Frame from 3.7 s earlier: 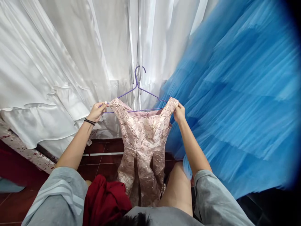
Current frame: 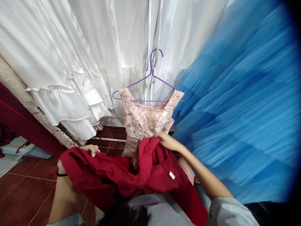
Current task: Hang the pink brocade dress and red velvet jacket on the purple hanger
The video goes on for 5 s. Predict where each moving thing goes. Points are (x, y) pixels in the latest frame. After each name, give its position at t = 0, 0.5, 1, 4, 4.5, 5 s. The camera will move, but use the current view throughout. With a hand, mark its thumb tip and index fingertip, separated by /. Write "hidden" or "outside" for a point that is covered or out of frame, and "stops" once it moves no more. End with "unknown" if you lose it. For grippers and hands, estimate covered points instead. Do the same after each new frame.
red velvet jacket: (134, 176) (142, 170) (143, 163) hidden (124, 120) (154, 95)
left hand: (82, 148)/(96, 154) (103, 163)/(111, 163) (110, 153)/(110, 154) unknown
right hand: (160, 144)/(151, 144) (196, 178)/(171, 160) (179, 157)/(180, 159) unknown

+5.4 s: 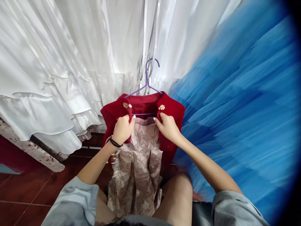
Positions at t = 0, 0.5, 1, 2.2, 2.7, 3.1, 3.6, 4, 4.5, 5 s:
red velvet jacket: (143, 116) (143, 123) (143, 126) (144, 130) (145, 125) (144, 126) (144, 126) (143, 127) (141, 126) (141, 124)
left hand: (133, 117)/(131, 124) (136, 120)/(136, 118) (137, 112)/(140, 112) (137, 115)/(133, 111) (140, 107)/(143, 106) (139, 111)/(143, 116) (155, 126)/(157, 127) (141, 122)/(135, 124) (135, 112)/(132, 113) (115, 136)/(115, 130)
right hand: (156, 118)/(159, 122) (145, 130)/(146, 130) (141, 128)/(141, 130) unknown

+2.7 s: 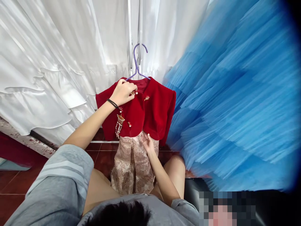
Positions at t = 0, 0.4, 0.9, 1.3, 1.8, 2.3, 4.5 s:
red velvet jacket: (139, 113) (138, 113) (139, 113) (139, 114) (135, 115) (190, 181) (190, 181)
left hand: (133, 95)/(135, 95) (132, 100)/(136, 104) (148, 112)/(150, 114) (133, 109)/(129, 112) (129, 102)/(125, 102) (111, 125)/(111, 120) (100, 93)/(96, 85)
right hand: (147, 133)/(146, 135) (147, 146)/(149, 146) (137, 151)/(140, 151) (151, 144)/(152, 144) (135, 141)/(138, 143) (145, 161)/(147, 159) (180, 118)/(180, 107)

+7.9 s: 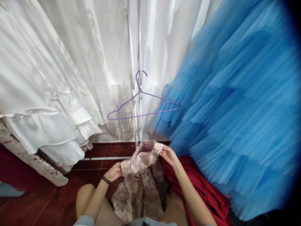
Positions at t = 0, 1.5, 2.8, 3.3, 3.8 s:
pink brocade dress: (141, 182) (141, 160) hidden (138, 157) (138, 157)
red velvet jacket: (198, 187) (198, 187) (198, 187) (187, 196) (175, 194)
right hand: (163, 146)/(160, 145) (169, 110)/(168, 110) unknown

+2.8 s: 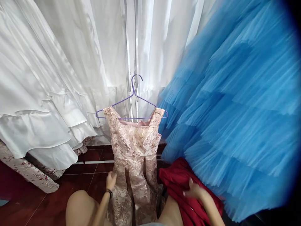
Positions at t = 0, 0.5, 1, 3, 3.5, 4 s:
red velvet jacket: (186, 188) (178, 195) (161, 182) (144, 197) (120, 168) (137, 187)

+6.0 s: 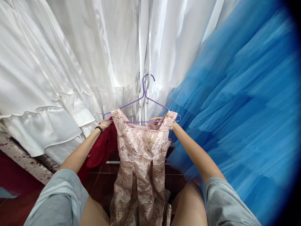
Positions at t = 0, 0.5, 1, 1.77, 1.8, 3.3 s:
red velvet jacket: hidden hidden (112, 137) (144, 122) (145, 122) (143, 136)

